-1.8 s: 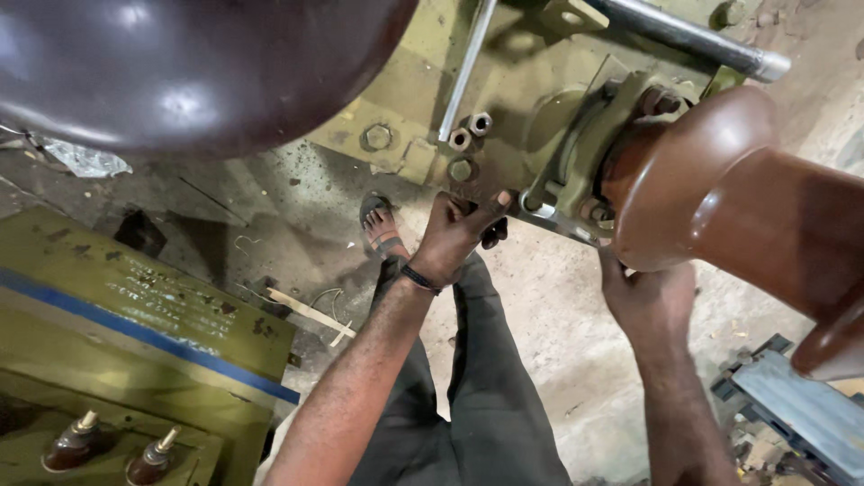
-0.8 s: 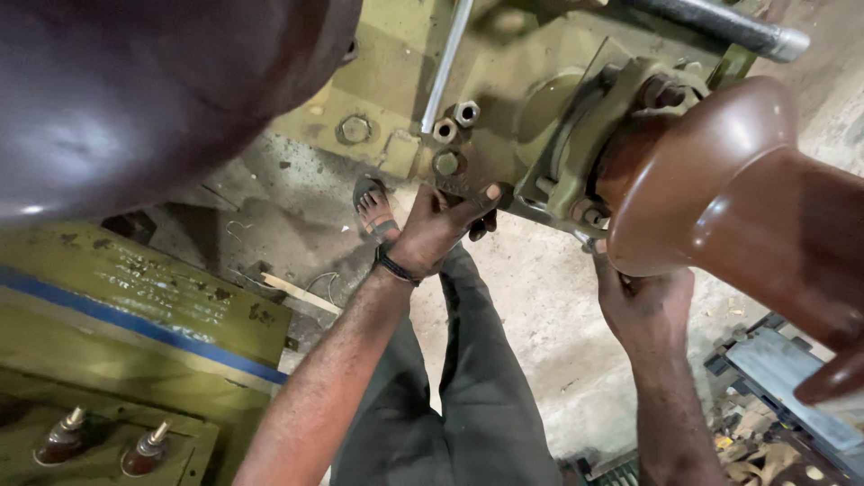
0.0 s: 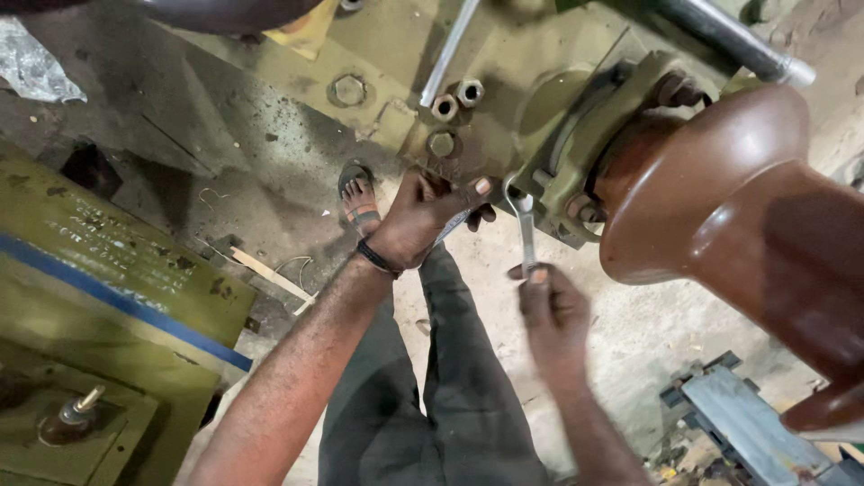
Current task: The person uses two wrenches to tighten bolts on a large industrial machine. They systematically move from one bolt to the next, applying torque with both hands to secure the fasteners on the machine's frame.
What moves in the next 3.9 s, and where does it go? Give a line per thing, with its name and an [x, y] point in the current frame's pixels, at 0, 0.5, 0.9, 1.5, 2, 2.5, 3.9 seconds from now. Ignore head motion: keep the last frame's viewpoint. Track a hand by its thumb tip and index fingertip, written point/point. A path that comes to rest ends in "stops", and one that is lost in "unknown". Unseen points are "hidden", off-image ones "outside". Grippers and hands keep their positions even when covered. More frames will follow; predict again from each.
long silver ring wrench: [531, 270] [511, 280] [528, 267] [458, 268] [580, 238] [542, 273] [471, 273]
left hand: [479, 188]/[485, 186] [486, 180]/[491, 194] [484, 180]/[488, 199] [488, 175]/[478, 201] [485, 180]/[482, 209] [480, 174]/[490, 196] [504, 171]/[493, 179]
right hand: [535, 270]/[513, 277] [513, 271]/[494, 282] [538, 275]/[516, 282] [468, 280]/[450, 284] [582, 244]/[568, 254] [550, 270]/[524, 292] [475, 299]/[452, 326]

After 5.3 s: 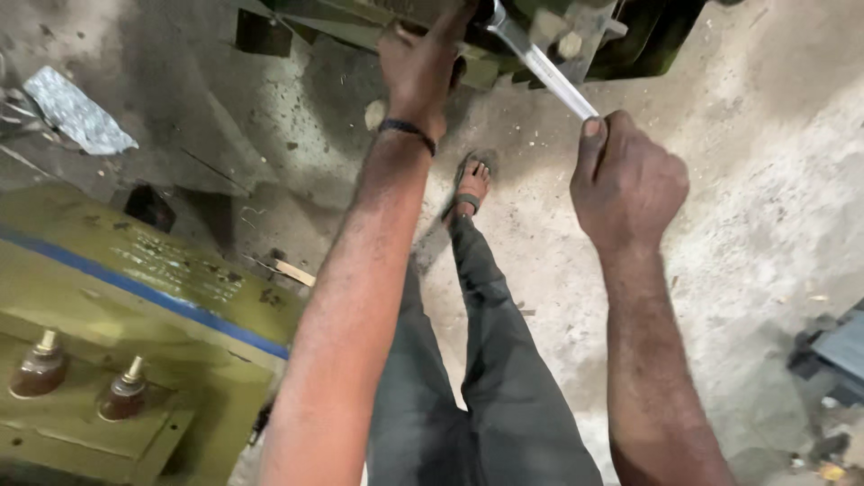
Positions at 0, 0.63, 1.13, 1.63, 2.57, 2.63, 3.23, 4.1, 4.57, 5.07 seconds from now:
long silver ring wrench: [570, 97] [580, 108] [571, 97] [539, 112] [579, 79] [581, 76] [579, 90] [553, 99] [595, 72] [585, 52]
left hand: outside/[440, 34] [468, 11]/[454, 38] [464, 1]/[457, 24] unknown
right hand: [591, 117]/[601, 143] [609, 121]/[623, 153] [606, 111]/[615, 140] [520, 190]/[558, 187] [617, 84]/[623, 118] [612, 89]/[622, 117] [626, 89]/[632, 124] [555, 169]/[584, 158] [652, 67]/[651, 84] [636, 74]/[635, 85]

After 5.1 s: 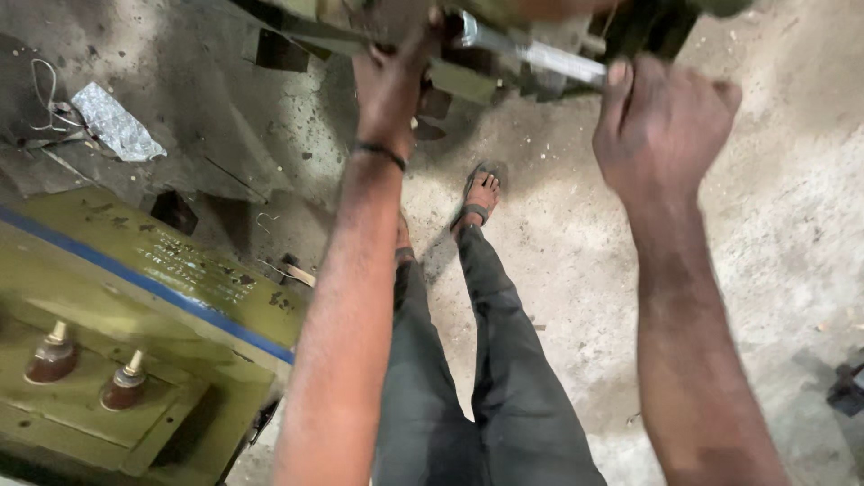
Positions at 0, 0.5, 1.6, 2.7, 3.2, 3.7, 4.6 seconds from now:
long silver ring wrench: [574, 66] [567, 106] [615, 82] [572, 74] [552, 86] [647, 96] [538, 202]
open-ended steel wrench: hidden hidden hidden hidden hidden [445, 121] [520, 174]
left hand: [430, 15]/[412, 34] [440, 19]/[427, 52] [447, 43]/[437, 45] unknown
right hand: [624, 88]/[626, 98] [587, 142]/[600, 137] [648, 38]/[656, 58] [620, 120]/[627, 105] [573, 143]/[601, 137] [634, 73]/[649, 86] [548, 161]/[539, 179]

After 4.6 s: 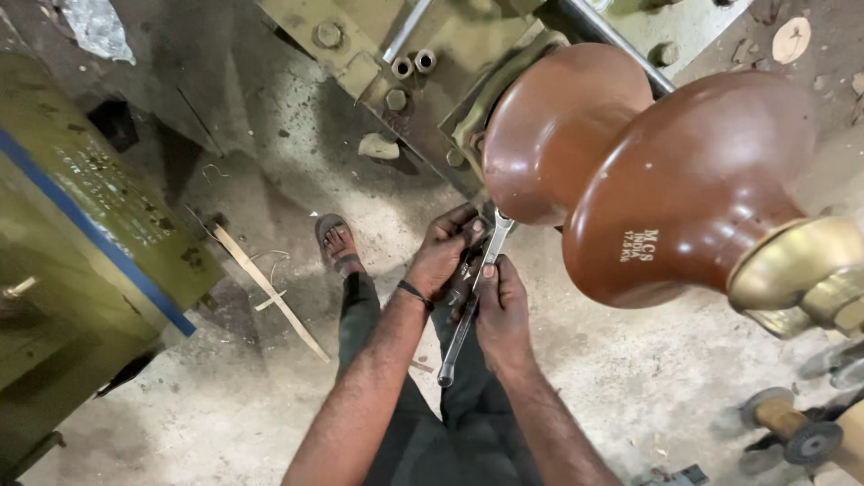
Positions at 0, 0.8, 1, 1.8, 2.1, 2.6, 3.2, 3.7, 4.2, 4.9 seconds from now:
long silver ring wrench: [473, 297] [529, 272] [491, 293] [513, 276] [532, 265] [543, 274] [556, 286] [558, 276] [556, 294] [507, 301]
open-ended steel wrench: [468, 265] [469, 243] [476, 264] [485, 265] [485, 259] [488, 238] [486, 247] hidden hidden hidden
left hand: [482, 223]/[488, 215] [485, 222]/[489, 216] [489, 221]/[498, 212] [490, 223]/[498, 208] [479, 216]/[492, 206] [496, 207]/[491, 207] [491, 200]/[485, 201] [480, 201]/[475, 207] [478, 200]/[474, 202] [485, 199]/[481, 208]
right hand: [493, 270]/[481, 279] [532, 259]/[522, 270] [501, 284]/[485, 285] [517, 280]/[513, 282] [543, 275]/[535, 277] [610, 221]/[618, 216] [558, 297]/[564, 294] [578, 281]/[581, 300] [568, 301]/[563, 315] [497, 337]/[507, 339]

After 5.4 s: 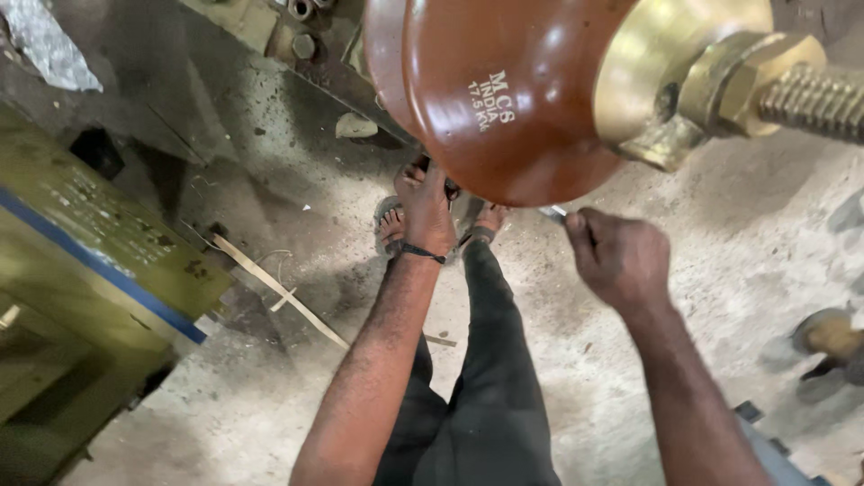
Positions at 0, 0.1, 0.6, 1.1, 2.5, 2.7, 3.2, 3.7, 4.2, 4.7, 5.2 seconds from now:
long silver ring wrench: [556, 213] [554, 218] [542, 143] [498, 204] [534, 203] [534, 207] [562, 150] [528, 151] [507, 198] [559, 168] [532, 156]
left hand: [442, 151]/[428, 158] [439, 149]/[430, 163] [426, 134]/[431, 150] [421, 121]/[424, 137] [439, 143]/[443, 155] [441, 145]/[448, 154] [438, 138]/[453, 154] [433, 116]/[443, 111] [438, 114]/[440, 114] [439, 137]/[451, 146] [430, 119]/[442, 114]
right hand: [570, 214]/[584, 238] [568, 215]/[585, 237] [575, 138]/[604, 154] [523, 259]/[548, 243] [567, 221]/[569, 235] [570, 225]/[573, 237] [592, 147]/[606, 154] [578, 164]/[592, 174] [536, 245]/[556, 241] [600, 165]/[611, 178] [576, 166]/[596, 177]

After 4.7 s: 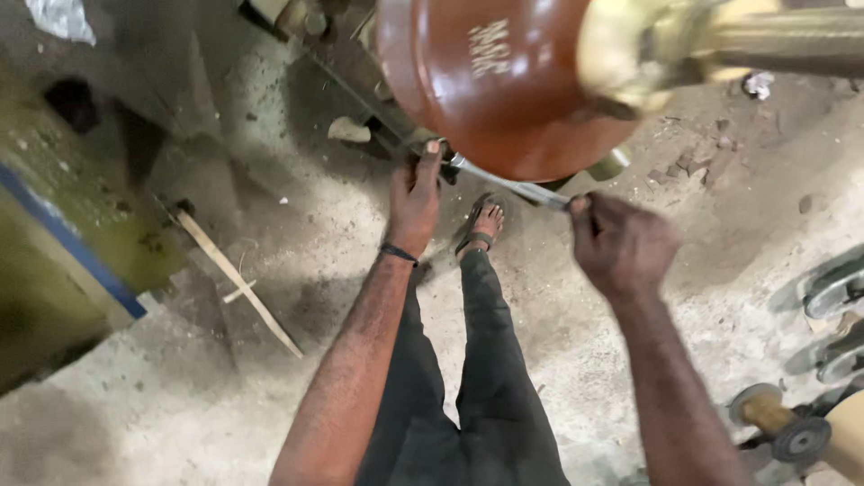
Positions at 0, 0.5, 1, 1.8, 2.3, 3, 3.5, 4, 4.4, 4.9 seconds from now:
long silver ring wrench: [540, 194] [518, 177] [496, 208] [531, 177] [517, 167] [544, 160] [518, 151] [497, 190] [526, 165] [511, 149]
left hand: [433, 145]/[443, 157] [428, 124]/[440, 125] [430, 113]/[414, 111] [438, 137]/[436, 153] [431, 104]/[419, 127] [437, 141]/[438, 160] [430, 112]/[418, 122] [429, 108]/[425, 124] [422, 135]/[432, 142] [422, 113]/[417, 139]
right hand: [578, 196]/[586, 212] [556, 193]/[572, 207] [508, 261]/[534, 259] [573, 180]/[588, 200] [554, 191]/[574, 204] [581, 156]/[604, 177] [570, 163]/[587, 179] [519, 252]/[543, 243] [572, 160]/[592, 184] [569, 154]/[586, 172]

